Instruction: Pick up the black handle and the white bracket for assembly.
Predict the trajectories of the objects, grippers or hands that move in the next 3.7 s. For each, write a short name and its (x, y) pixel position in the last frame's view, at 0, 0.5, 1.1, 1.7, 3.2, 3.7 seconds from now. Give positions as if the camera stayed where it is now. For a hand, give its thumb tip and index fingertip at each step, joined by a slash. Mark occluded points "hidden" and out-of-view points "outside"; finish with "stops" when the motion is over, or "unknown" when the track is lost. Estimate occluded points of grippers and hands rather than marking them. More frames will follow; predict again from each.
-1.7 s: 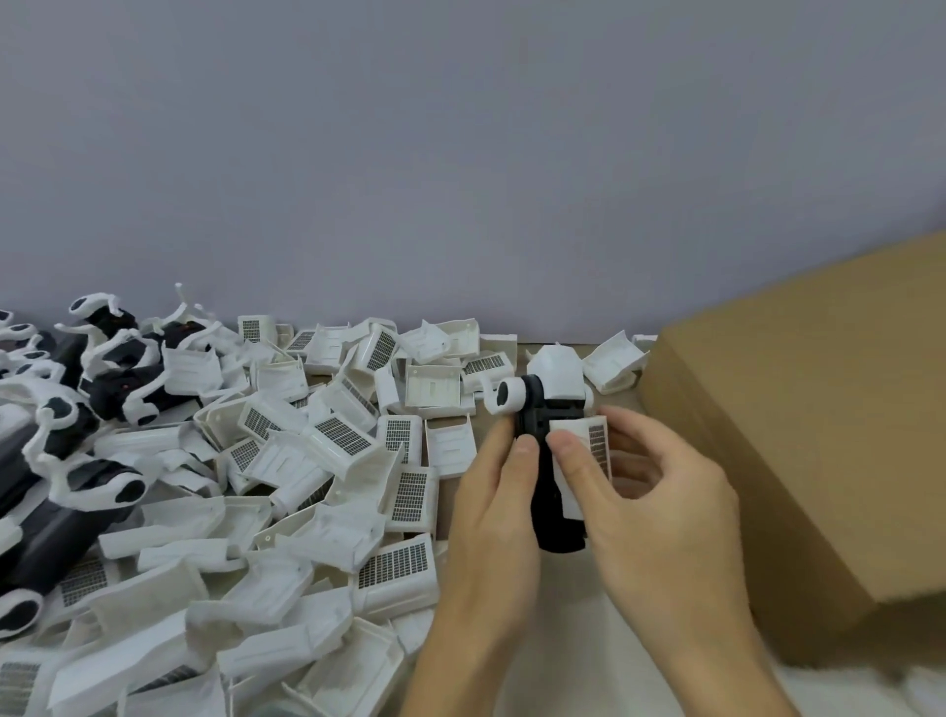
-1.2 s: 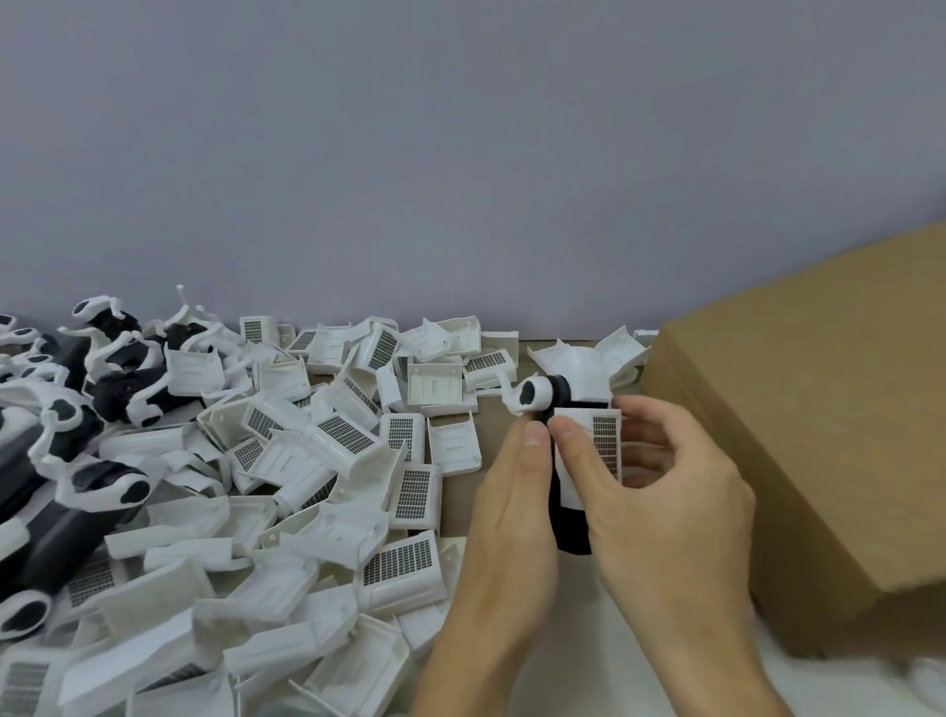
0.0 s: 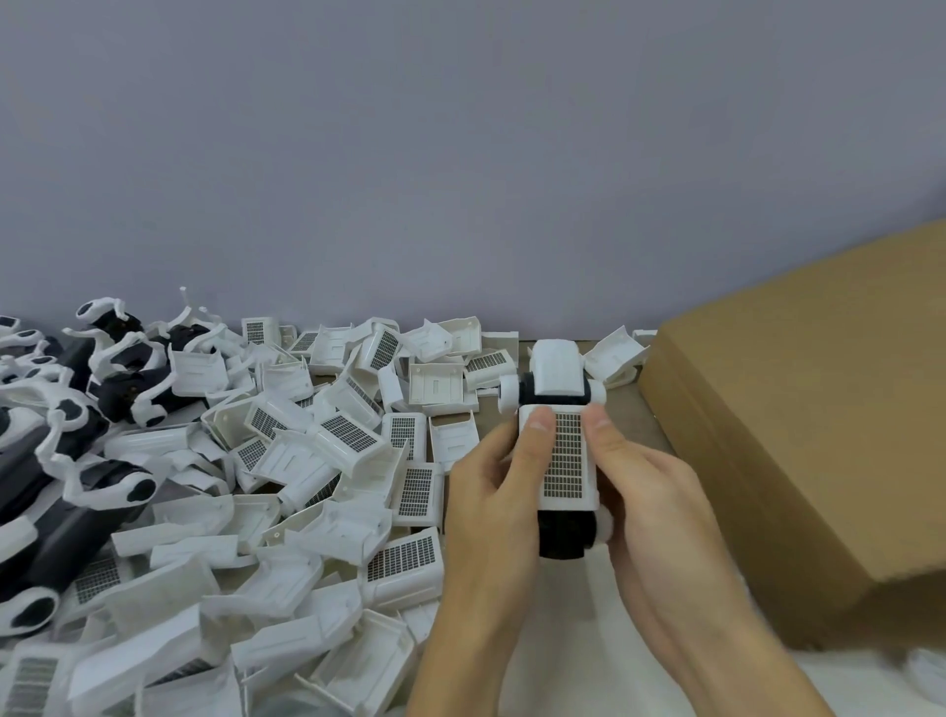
black toy robot dog body with white legs: (562, 458) (563, 461) (559, 443) (541, 420) (564, 432) (588, 431)
white cover with grid pattern: (560, 457) (562, 458) (559, 436) (544, 411) (574, 434) (606, 412)
left hand: (549, 412)/(584, 444) (547, 412)/(589, 472) (566, 423)/(587, 414) (494, 408)/(570, 394) (466, 391)/(479, 378) (517, 395)/(486, 357)
right hand: (590, 410)/(526, 426) (583, 410)/(532, 442) (575, 417)/(534, 420) (527, 448)/(557, 402) (569, 484)/(587, 416) (598, 436)/(591, 416)

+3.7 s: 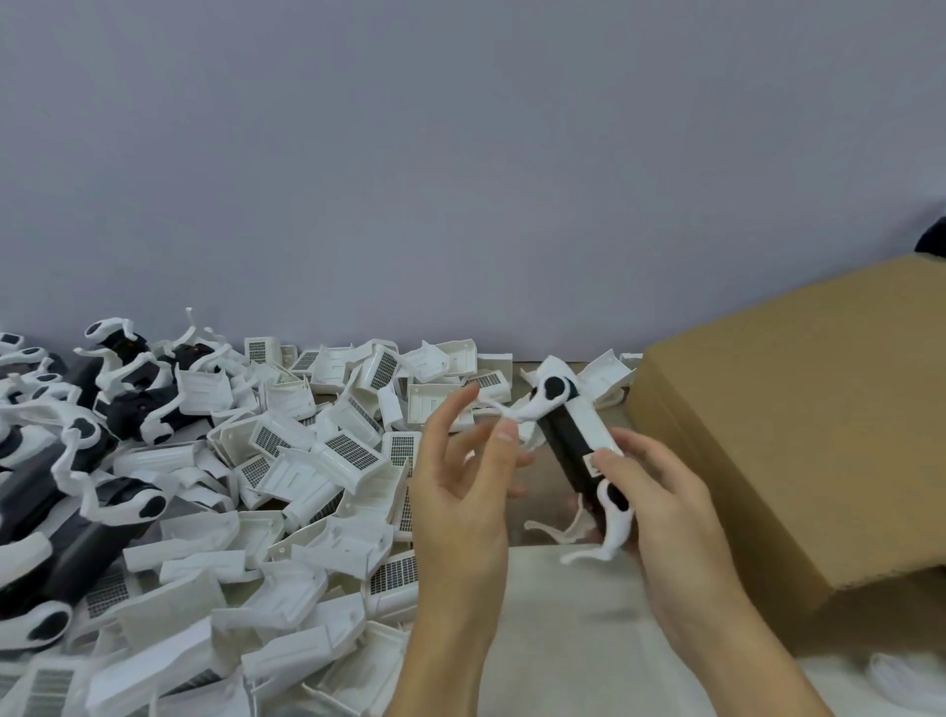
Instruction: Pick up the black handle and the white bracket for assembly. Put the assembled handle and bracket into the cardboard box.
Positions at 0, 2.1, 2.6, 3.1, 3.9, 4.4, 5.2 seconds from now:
black toy robot dog body with white legs: (142, 411) (117, 373) (384, 353) (432, 423) (506, 451) (523, 446) (559, 452)
right hand: (587, 455)/(581, 437) (188, 384)/(172, 396) (468, 330)/(445, 337) (521, 499)/(515, 533) (485, 525)/(491, 463) (538, 490)/(552, 397) (533, 452)/(574, 393)

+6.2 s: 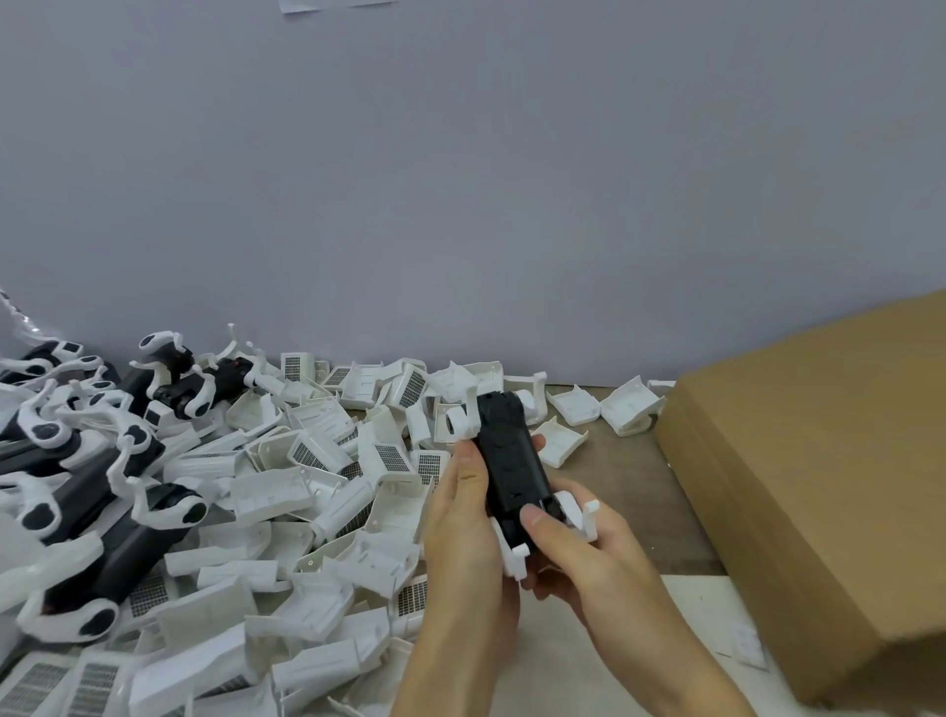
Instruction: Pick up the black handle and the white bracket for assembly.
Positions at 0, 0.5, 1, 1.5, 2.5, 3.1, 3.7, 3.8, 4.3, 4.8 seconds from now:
black toy robot dog body with white legs: (514, 470) (512, 473) (511, 463) (504, 462) (507, 460) (503, 459) (494, 467) (494, 467) (496, 462) (489, 475)
left hand: (470, 437)/(526, 438) (470, 442)/(519, 437) (467, 439)/(516, 433) (458, 438)/(508, 432) (464, 437)/(513, 428) (460, 436)/(514, 433) (454, 438)/(512, 437) (451, 439)/(507, 435) (454, 442)/(507, 436) (519, 441)/(458, 438)
right hand: (524, 508)/(503, 489) (526, 538)/(493, 494) (514, 525)/(499, 507) (514, 542)/(483, 504) (516, 534)/(491, 510) (513, 528)/(491, 515) (523, 573)/(500, 548) (522, 573)/(492, 542) (502, 519)/(483, 488) (607, 483)/(600, 454)

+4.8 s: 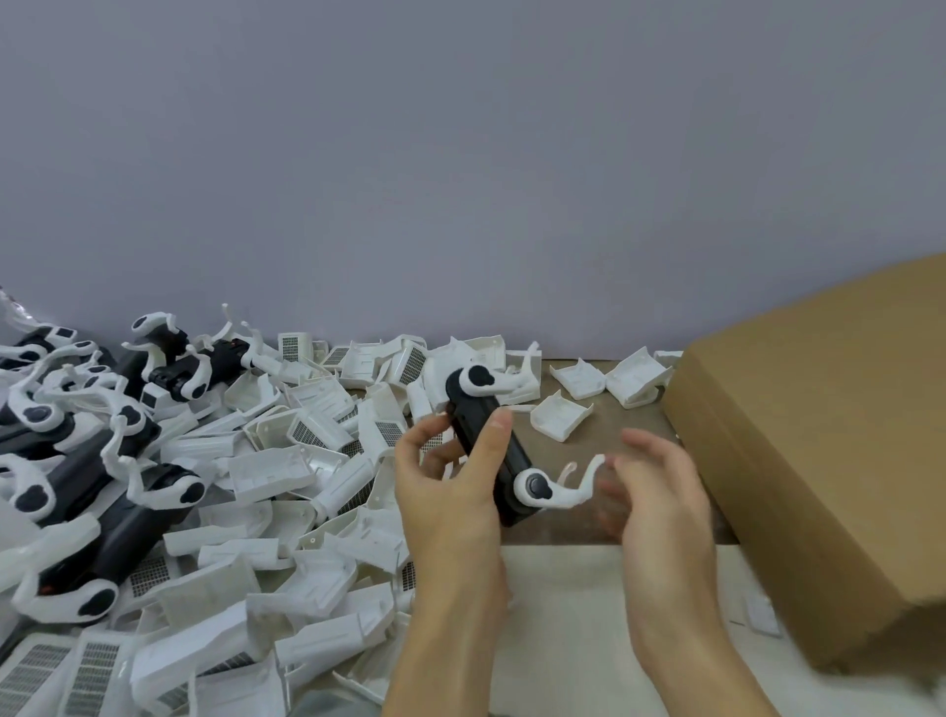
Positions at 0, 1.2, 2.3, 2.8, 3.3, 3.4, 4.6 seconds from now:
black toy robot dog body with white legs: (492, 446) (509, 435) (536, 457) (548, 460) (551, 462) (548, 464) (576, 476)
white cover with grid pattern: (559, 415) (559, 415) (630, 481) (586, 443) (579, 456) (575, 459) (580, 472)
left hand: (523, 410)/(459, 411) (480, 411)/(507, 415) (520, 433)/(544, 422) (526, 442)/(578, 431) (539, 433)/(580, 438) (544, 431)/(575, 433) (565, 421)/(621, 463)
right hand: (614, 453)/(607, 423) (599, 453)/(577, 448) (580, 469)/(606, 437) (561, 449)/(585, 403) (538, 455)/(560, 415) (535, 459)/(557, 417) (594, 415)/(535, 452)

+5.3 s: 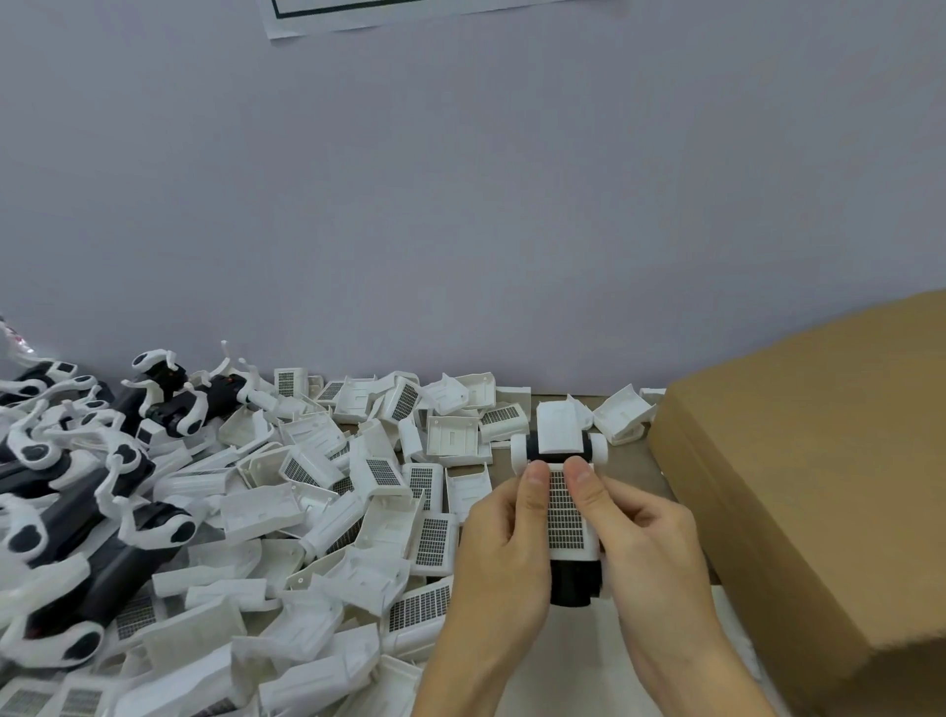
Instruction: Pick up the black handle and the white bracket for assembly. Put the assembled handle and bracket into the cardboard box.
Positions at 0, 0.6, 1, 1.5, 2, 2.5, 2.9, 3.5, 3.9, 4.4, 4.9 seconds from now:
black toy robot dog body with white legs: (565, 510) (551, 492) (523, 463) (568, 463) (555, 492) (544, 499) (555, 493) (563, 467) (547, 483) (646, 481) hidden
white cover with grid pattern: (565, 512) (549, 484) (527, 457) (569, 444) (568, 466) (569, 457) (570, 449) (571, 438) (553, 458) hidden hidden
left hand: (544, 465)/(590, 505) (562, 469)/(576, 476) (552, 466)/(546, 461) (457, 462)/(491, 471) (506, 450)/(485, 427) (505, 466)/(482, 479) (526, 473)/(500, 443) (480, 456)/(496, 444) (495, 457)/(483, 437) (544, 417)/(537, 424) (196, 465)/(174, 443)
right hand: (571, 466)/(535, 471) (570, 470)/(535, 472) (562, 471)/(560, 451) (583, 469)/(598, 442) (614, 471)/(566, 468) (580, 503)/(570, 484) (582, 505)/(541, 511) (606, 484)/(598, 452) (574, 513)/(580, 472) (665, 516)/(651, 526) (814, 317)/(749, 323)

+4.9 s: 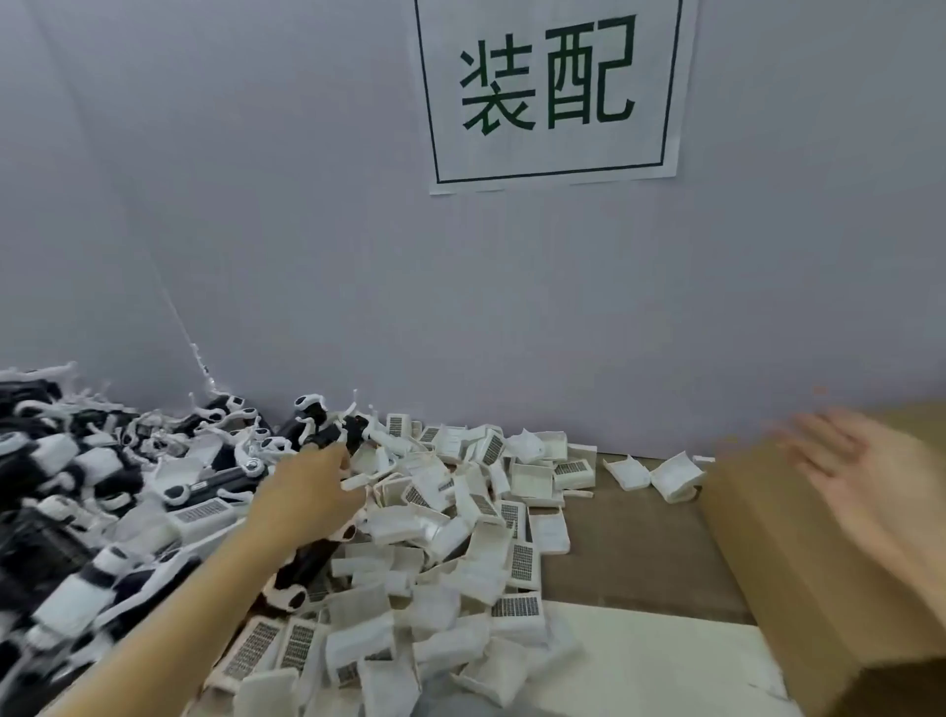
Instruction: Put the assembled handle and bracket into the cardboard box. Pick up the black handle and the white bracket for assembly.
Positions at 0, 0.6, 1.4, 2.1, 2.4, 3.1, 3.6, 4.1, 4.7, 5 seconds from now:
black toy robot dog body with white legs: (307, 554) (320, 527) (587, 547) (594, 527) (580, 512) (600, 524) (647, 547) (662, 545) (555, 514) (552, 508)
left hand: (365, 484)/(346, 467) (334, 472)/(332, 469) (554, 505)/(561, 502) (573, 497)/(602, 506) (568, 494)/(590, 507) (607, 532)/(614, 515) (615, 572)/(658, 537) (649, 562)/(670, 542) (533, 473)/(563, 498) (570, 486)/(561, 508)
right hand: (821, 419)/(773, 417) (613, 591)/(586, 567) (594, 552)/(570, 546) (588, 566)/(587, 516) (563, 560)/(604, 500) (578, 585)/(581, 526) (617, 529)/(652, 509) (637, 524)/(666, 516) (623, 533)/(601, 522) (621, 529)/(588, 521)

